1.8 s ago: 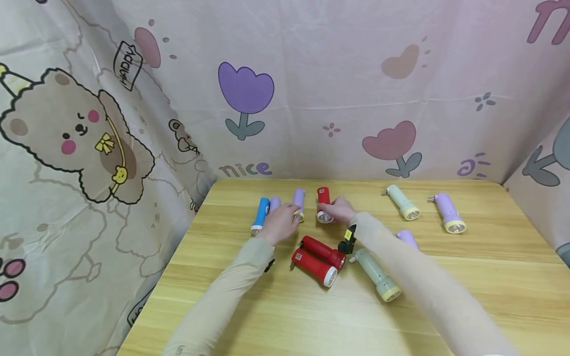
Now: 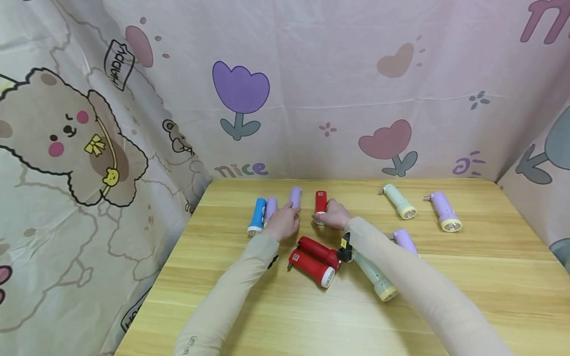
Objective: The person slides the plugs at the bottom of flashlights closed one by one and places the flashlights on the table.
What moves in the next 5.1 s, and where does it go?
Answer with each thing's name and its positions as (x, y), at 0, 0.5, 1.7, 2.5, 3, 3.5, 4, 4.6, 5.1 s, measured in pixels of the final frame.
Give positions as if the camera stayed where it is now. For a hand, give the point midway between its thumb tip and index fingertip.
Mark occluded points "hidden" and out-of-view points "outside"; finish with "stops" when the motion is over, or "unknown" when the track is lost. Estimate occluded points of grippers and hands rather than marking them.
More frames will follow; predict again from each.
left hand: (294, 214) (295, 213) (295, 210) (309, 202) (325, 201) (347, 204) (354, 211) stops
right hand: (314, 214) (313, 213) (314, 214) (341, 194) (377, 186) (391, 188) (381, 195) (382, 206) (383, 211)

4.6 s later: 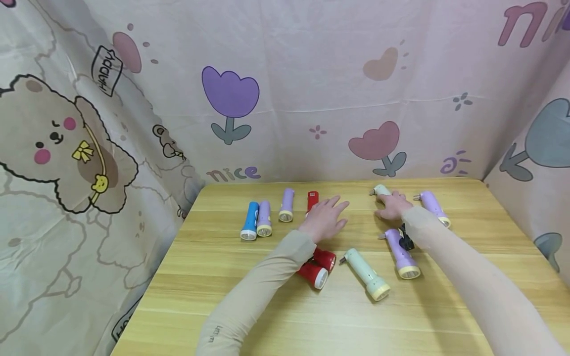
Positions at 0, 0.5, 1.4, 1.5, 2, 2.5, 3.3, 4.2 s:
pale green flashlight: (387, 200) (386, 202) (387, 203) (384, 203) (378, 197) (375, 196) (363, 202) (355, 207)
left hand: (344, 212) (344, 213) (338, 213) (337, 213) (335, 205) (329, 196) (325, 189) (334, 192)
right hand: (373, 206) (374, 211) (373, 202) (373, 196) (379, 183) (375, 183) (359, 191) (350, 210)

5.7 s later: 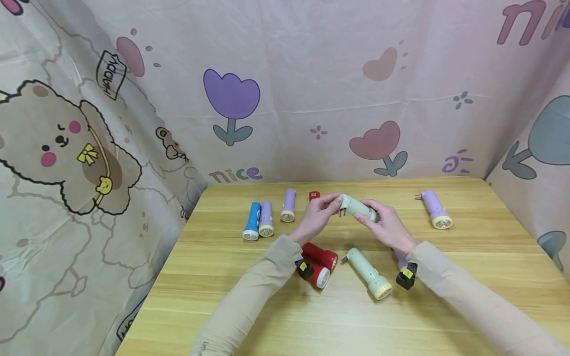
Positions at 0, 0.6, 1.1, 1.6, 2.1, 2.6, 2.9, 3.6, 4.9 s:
pale green flashlight: (358, 208) (357, 209) (357, 210) (355, 212) (350, 212) (348, 212) (349, 213) stops
left hand: (339, 197) (340, 200) (339, 201) (337, 201) (335, 201) (331, 202) stops
right hand: (353, 211) (352, 212) (351, 214) (349, 215) (345, 218) (344, 217) (345, 216) (343, 221) (346, 223)

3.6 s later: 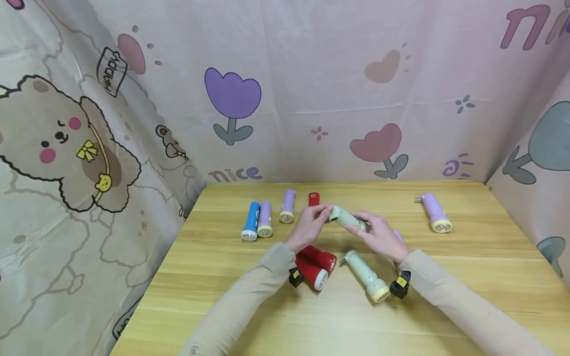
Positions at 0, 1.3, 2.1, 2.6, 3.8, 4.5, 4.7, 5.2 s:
pale green flashlight: (348, 220) (349, 218) (348, 228) (348, 230) (342, 198) (341, 207) stops
left hand: (330, 209) (331, 206) (331, 207) (330, 206) (302, 215) (306, 219) (309, 219) (314, 218)
right hand: (343, 222) (346, 225) (343, 235) (344, 239) (337, 200) (336, 212) stops

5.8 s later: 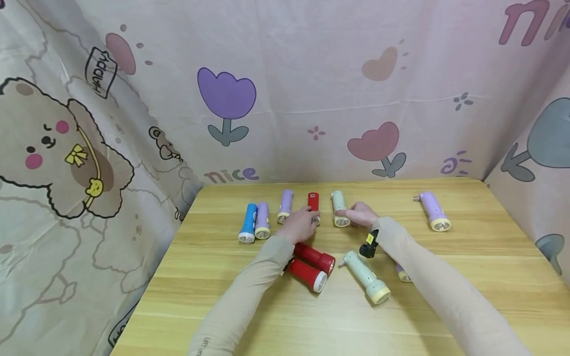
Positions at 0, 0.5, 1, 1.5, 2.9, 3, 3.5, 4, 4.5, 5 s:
lavender flashlight with cream rim: (435, 212) (435, 212) (435, 212) (435, 212) (435, 212) (435, 212) (434, 211) (433, 209) (422, 210) (401, 208)
left hand: (314, 218) (315, 218) (314, 217) (314, 211) (366, 218) (369, 221) (376, 225) (376, 226) (374, 227) (362, 223)
right hand: (337, 218) (340, 219) (341, 218) (348, 207) (440, 205) (439, 206) (432, 211) (427, 213) (419, 216) (393, 210)

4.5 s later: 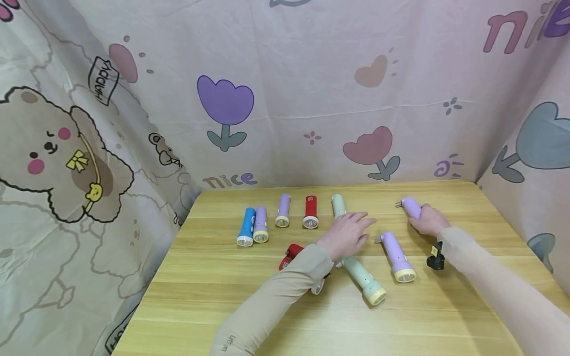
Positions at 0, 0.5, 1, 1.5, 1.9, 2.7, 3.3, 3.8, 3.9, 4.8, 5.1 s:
lavender flashlight with cream rim: (416, 212) (395, 209) (378, 205) (368, 207) (361, 213) (353, 219) stops
left hand: (369, 229) (358, 225) (343, 215) (330, 203) (326, 198) (335, 204) (338, 207) (339, 208) (338, 210) (339, 209) (336, 205)
right hand: (414, 218) (389, 213) (369, 208) (359, 208) (349, 215) (346, 225) stops

